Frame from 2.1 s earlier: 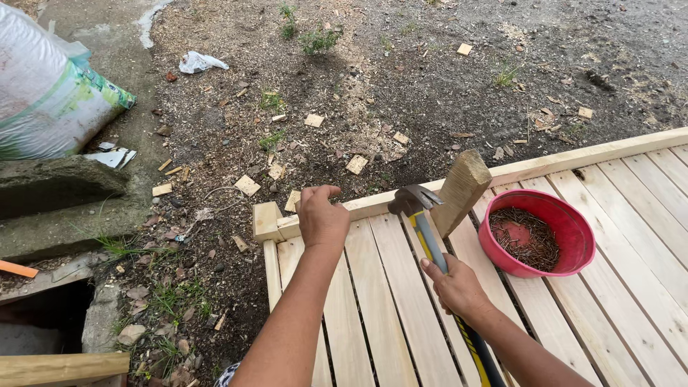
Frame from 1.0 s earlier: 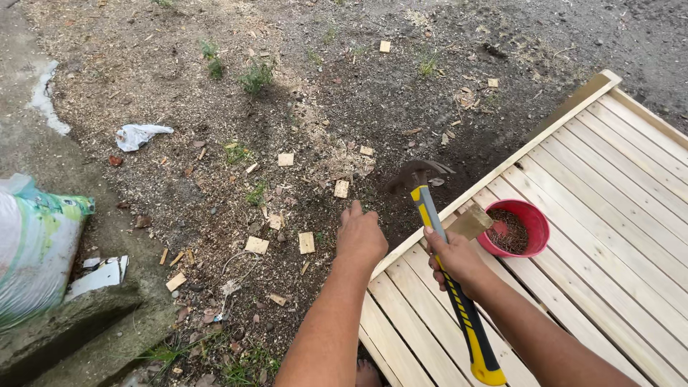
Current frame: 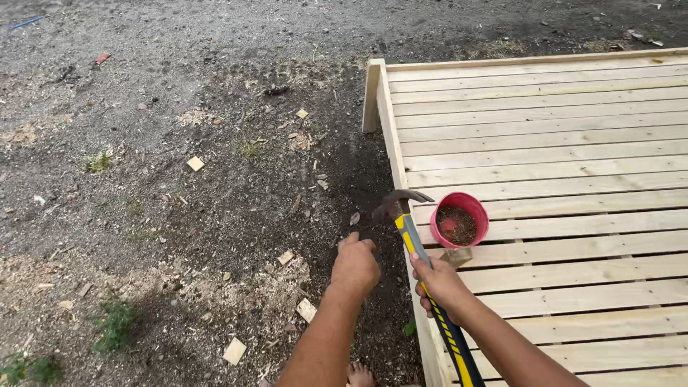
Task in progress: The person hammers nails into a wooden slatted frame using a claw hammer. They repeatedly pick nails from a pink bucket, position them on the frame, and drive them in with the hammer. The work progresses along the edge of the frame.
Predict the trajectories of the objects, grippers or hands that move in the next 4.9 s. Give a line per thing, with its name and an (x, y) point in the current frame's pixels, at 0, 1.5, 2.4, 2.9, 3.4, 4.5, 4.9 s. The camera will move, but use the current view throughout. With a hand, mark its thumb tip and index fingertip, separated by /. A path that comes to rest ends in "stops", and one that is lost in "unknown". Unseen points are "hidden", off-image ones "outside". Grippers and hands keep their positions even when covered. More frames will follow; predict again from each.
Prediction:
claw hammer with yellow and gray handle: (421, 261) (374, 254) (310, 331) (330, 297) (304, 333) (319, 354) (311, 371)
small metal nail: hidden hidden hidden hidden hidden (407, 216) (372, 277)
left hand: (363, 264)/(373, 247) (373, 304)/(397, 302) (397, 246)/(399, 248) (399, 227)/(403, 232) (396, 221)/(403, 229) (409, 219)/(417, 221) (374, 282)/(377, 282)
right hand: (406, 252)/(410, 276) (355, 243)/(344, 260) (286, 323)/(289, 342) (311, 287)/(305, 311) (287, 319)/(282, 346) (301, 346)/(294, 377) (289, 369)/outside

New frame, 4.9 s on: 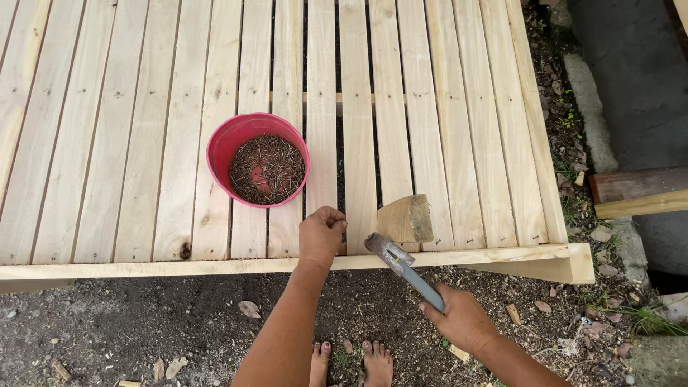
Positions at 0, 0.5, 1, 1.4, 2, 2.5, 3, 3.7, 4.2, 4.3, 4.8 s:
claw hammer with yellow and gray handle: (419, 285) (418, 297) (412, 303) (412, 297) (414, 295) (415, 281) (419, 287) (412, 283) (413, 285) (405, 289) (401, 296)
small metal nail: (339, 223) (362, 240) (365, 242) hidden hidden hidden hidden hidden hidden hidden hidden
left hand: (344, 221)/(344, 219) (356, 238)/(362, 237) (360, 248)/(365, 244) (364, 255)/(367, 246) (365, 252)/(366, 243) (350, 234)/(356, 234) (350, 235)/(356, 234) (325, 213)/(334, 208) (317, 212)/(329, 207) (318, 212)/(330, 207) (326, 220)/(335, 212)
right hand: (420, 306)/(432, 305) (419, 320)/(432, 317) (413, 332)/(424, 327) (412, 331)/(421, 320) (410, 324)/(420, 309) (407, 311)/(415, 302) (410, 311)/(417, 298) (412, 310)/(420, 303) (411, 310)/(420, 305) (410, 314)/(419, 311) (408, 320)/(419, 317)

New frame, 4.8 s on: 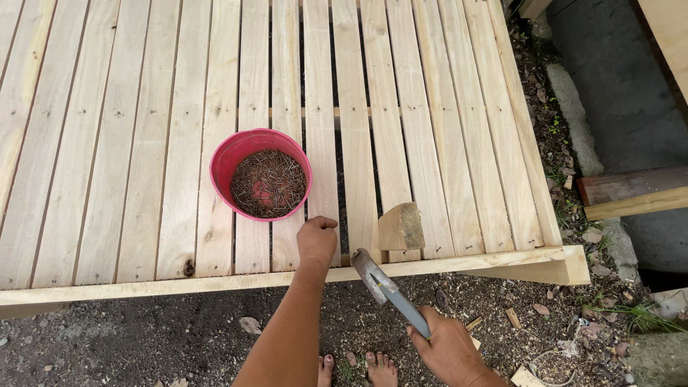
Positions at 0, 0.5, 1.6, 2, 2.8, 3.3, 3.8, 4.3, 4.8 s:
claw hammer with yellow and gray handle: (402, 305) (477, 278) (464, 273) (433, 280) (402, 275) (415, 272) (416, 273) (411, 272) (429, 274)
left hand: (325, 233)/(334, 224) (340, 232)/(364, 202) (311, 234)/(318, 220) (318, 242)/(323, 228) (319, 257)/(325, 241) (320, 258)/(327, 243) (316, 260)/(326, 244) (321, 255)/(326, 236) (415, 268)/(415, 212)
right hand: (410, 329)/(421, 326) (452, 300)/(459, 279) (443, 296)/(448, 293) (433, 311)/(439, 299) (407, 300)/(415, 297) (420, 296)/(428, 296) (423, 299)/(425, 289) (430, 299)/(435, 294) (440, 290)/(450, 285)

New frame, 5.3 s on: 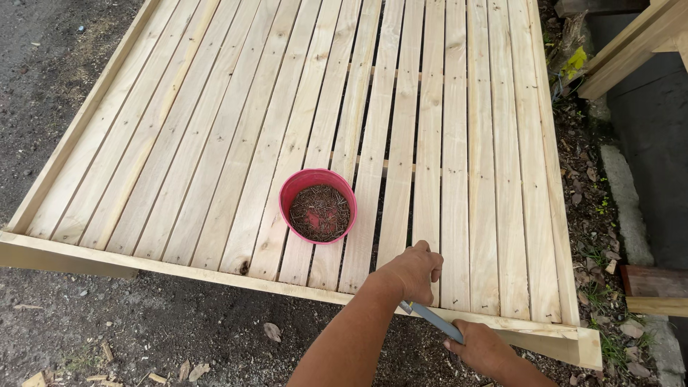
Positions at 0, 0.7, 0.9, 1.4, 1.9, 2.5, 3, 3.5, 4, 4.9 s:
claw hammer with yellow and gray handle: (439, 322) (446, 325) (444, 336) (503, 329) (484, 247) (466, 241) (462, 246) (468, 277) (462, 278) (453, 288)
wooden wedge block: hidden (422, 290) hidden hidden hidden hidden hidden hidden hidden (410, 305)
left hand: (422, 304)/(431, 282) (431, 261)/(421, 262) (445, 274)/(437, 266) (429, 277)/(429, 270) (429, 265)/(433, 263) (437, 245)/(439, 238) (440, 241)/(439, 232) (429, 232)/(429, 232) (425, 237)/(427, 238) (424, 289)/(412, 291)
right hand: (445, 344)/(459, 343) (448, 339)/(455, 332) (442, 343)/(449, 338) (510, 338)/(515, 330) (475, 263)/(492, 268) (460, 257)/(477, 262) (445, 248)/(456, 258) (454, 289)/(468, 298) (448, 290)/(460, 298) (438, 303)/(450, 306)

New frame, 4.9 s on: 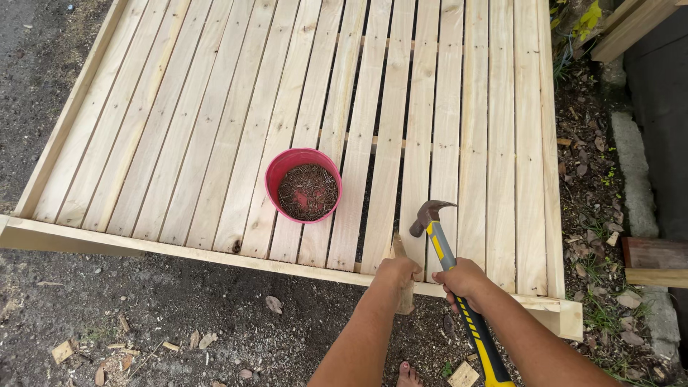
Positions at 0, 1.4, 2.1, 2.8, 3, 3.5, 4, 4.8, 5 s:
claw hammer with yellow and gray handle: (447, 261) (438, 251) (442, 252) (445, 272) (451, 273) (443, 257) (425, 245) stops
wooden wedge block: (403, 277) (409, 279) (376, 248) (372, 201) (375, 195) (339, 187) (336, 181) stops
left hand: (418, 262)/(407, 264) (417, 253)/(419, 264) (394, 225)/(388, 234) (380, 180)/(371, 185) (377, 192)/(370, 172) (332, 176)/(326, 164) (329, 174)/(321, 166) (338, 175)/(328, 163) (332, 169)/(324, 160)
right hand: (432, 275)/(444, 279) (449, 264)/(442, 239) (447, 272)/(448, 241) (458, 298)/(468, 302) (467, 294)/(475, 296) (454, 276)/(470, 276) (441, 260)/(451, 259) (451, 260)/(460, 256) (443, 256)/(445, 254)

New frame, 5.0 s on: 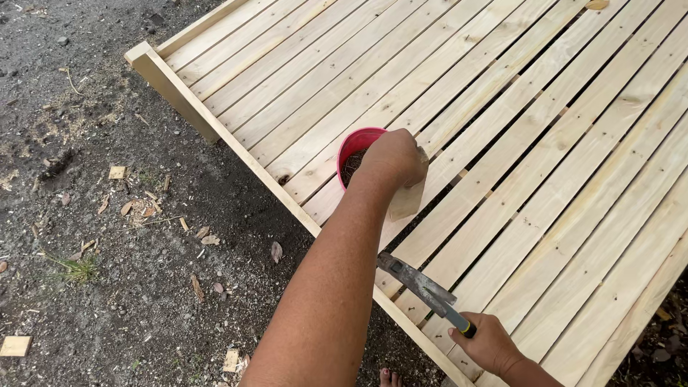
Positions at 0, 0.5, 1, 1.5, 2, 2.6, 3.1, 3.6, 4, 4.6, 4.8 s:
claw hammer with yellow and gray handle: (441, 305) (438, 310) (439, 309) (440, 300) (443, 278) (428, 279) (477, 292) (485, 298) (477, 296) (464, 321) (455, 318)
wooden wedge block: (409, 190) (413, 195) (400, 190) (382, 206) (369, 196) (375, 182) (383, 228) (381, 250) (406, 266) (411, 261) (413, 260)
left hand: (407, 176)/(406, 164) (413, 186)/(411, 174) (395, 187)/(397, 173) (380, 206)/(374, 181) (370, 180)/(357, 177) (373, 190)/(364, 179) (381, 233)/(364, 209) (383, 256)/(364, 227) (402, 267)/(381, 240) (409, 259)/(405, 234) (414, 259)/(407, 232)
right hand: (450, 328)/(454, 328) (459, 340)/(462, 337) (459, 344)/(462, 341) (451, 334)/(469, 341) (455, 305)/(465, 302) (450, 307)/(462, 304) (493, 322)/(507, 324) (505, 325)/(517, 322) (499, 323)/(514, 325) (486, 341)/(496, 338) (476, 343)/(488, 343)

